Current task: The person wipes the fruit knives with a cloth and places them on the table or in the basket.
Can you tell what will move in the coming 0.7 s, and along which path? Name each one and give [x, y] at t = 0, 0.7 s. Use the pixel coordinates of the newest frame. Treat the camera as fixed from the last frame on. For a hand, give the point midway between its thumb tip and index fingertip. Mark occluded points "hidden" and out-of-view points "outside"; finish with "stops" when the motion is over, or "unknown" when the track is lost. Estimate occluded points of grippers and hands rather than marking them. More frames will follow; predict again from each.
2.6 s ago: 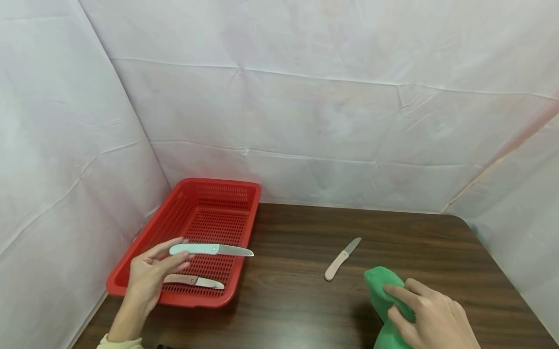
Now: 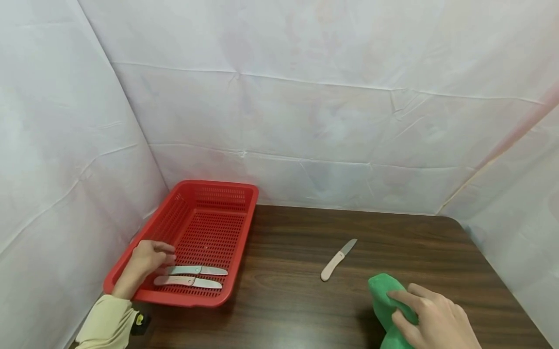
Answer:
left hand: [167, 255] [201, 233]

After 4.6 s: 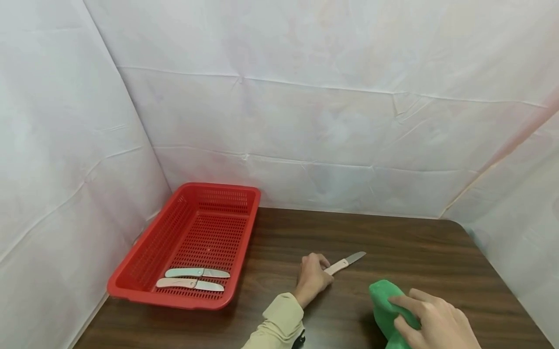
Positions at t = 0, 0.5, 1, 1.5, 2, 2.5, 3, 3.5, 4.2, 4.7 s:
pink-handled fruit knife: [341, 265] [341, 259] [339, 251] [336, 249] [330, 260] [323, 275] [323, 279] [322, 280] [316, 280] [315, 284]
green cloth: [393, 315] [394, 315] [393, 313] [388, 311] [392, 306] [384, 293] [362, 289] [361, 292] [372, 305] [379, 299]
left hand: [330, 275] [327, 265] [320, 257] [308, 254] [299, 264] [293, 279] [296, 287] [293, 288] [283, 289] [282, 292]
right hand: [397, 315] [398, 315] [399, 314] [395, 303] [401, 286] [389, 271] [343, 293] [346, 297] [371, 291] [384, 282]

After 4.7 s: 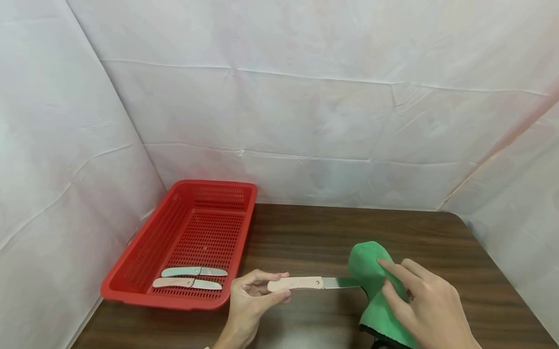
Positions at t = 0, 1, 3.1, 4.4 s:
green cloth: [381, 295] [357, 290] hidden [375, 300]
right hand: [385, 277] [339, 300] unknown

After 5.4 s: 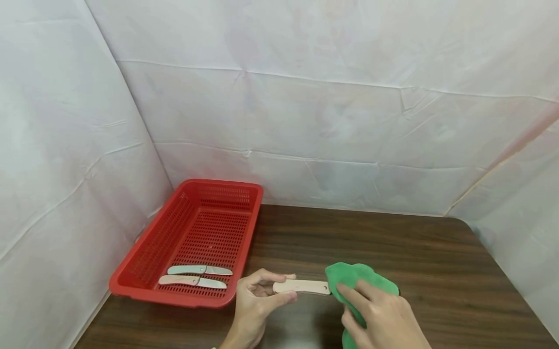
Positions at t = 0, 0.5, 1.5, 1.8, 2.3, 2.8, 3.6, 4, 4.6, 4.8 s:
green cloth: [360, 295] [359, 301] [378, 309] [378, 308] [383, 301] [369, 297] [360, 295] [366, 303] [372, 297] [364, 297]
left hand: [288, 292] [281, 290] [276, 280] [279, 281] [285, 291] [288, 291] [286, 292] [282, 289] [283, 290] [286, 290]
right hand: [343, 301] [353, 303] [378, 303] [379, 301] [387, 291] [369, 284] [348, 302] [363, 298] [376, 286] [364, 288]

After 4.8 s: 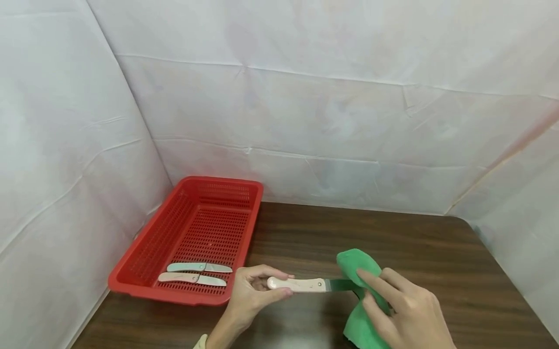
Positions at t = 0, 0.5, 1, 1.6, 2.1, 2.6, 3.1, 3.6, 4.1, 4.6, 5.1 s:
pink-handled fruit knife: [318, 285] [318, 287] [313, 287] [310, 283] [319, 284] [317, 283] [313, 283] [313, 282] [319, 283] [313, 282] [305, 277]
green cloth: [365, 296] [358, 290] [358, 301] [380, 297] [363, 297] [357, 293] [368, 302] [374, 298] [359, 293] [358, 291] [365, 298]
left hand: [286, 289] [287, 290] [280, 290] [278, 287] [288, 287] [286, 288] [280, 287] [281, 287] [287, 287] [281, 286] [271, 280]
right hand: [365, 287] [339, 301] [354, 301] [382, 286] [358, 288] [344, 299] [364, 296] [374, 286] [349, 289] [344, 295] [366, 286]

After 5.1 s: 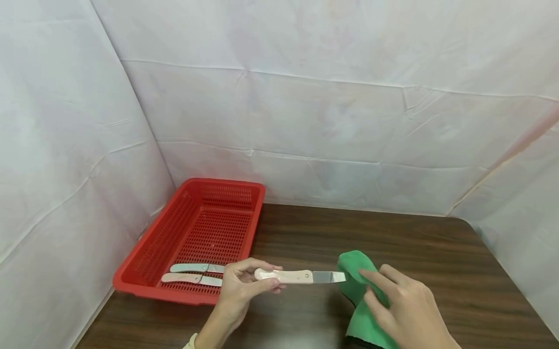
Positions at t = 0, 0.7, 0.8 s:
pink-handled fruit knife: [306, 276] [275, 254] [269, 251]
green cloth: [365, 298] [382, 293] [383, 292]
left hand: [272, 279] [244, 255] [240, 253]
right hand: [366, 285] [389, 273] [391, 273]

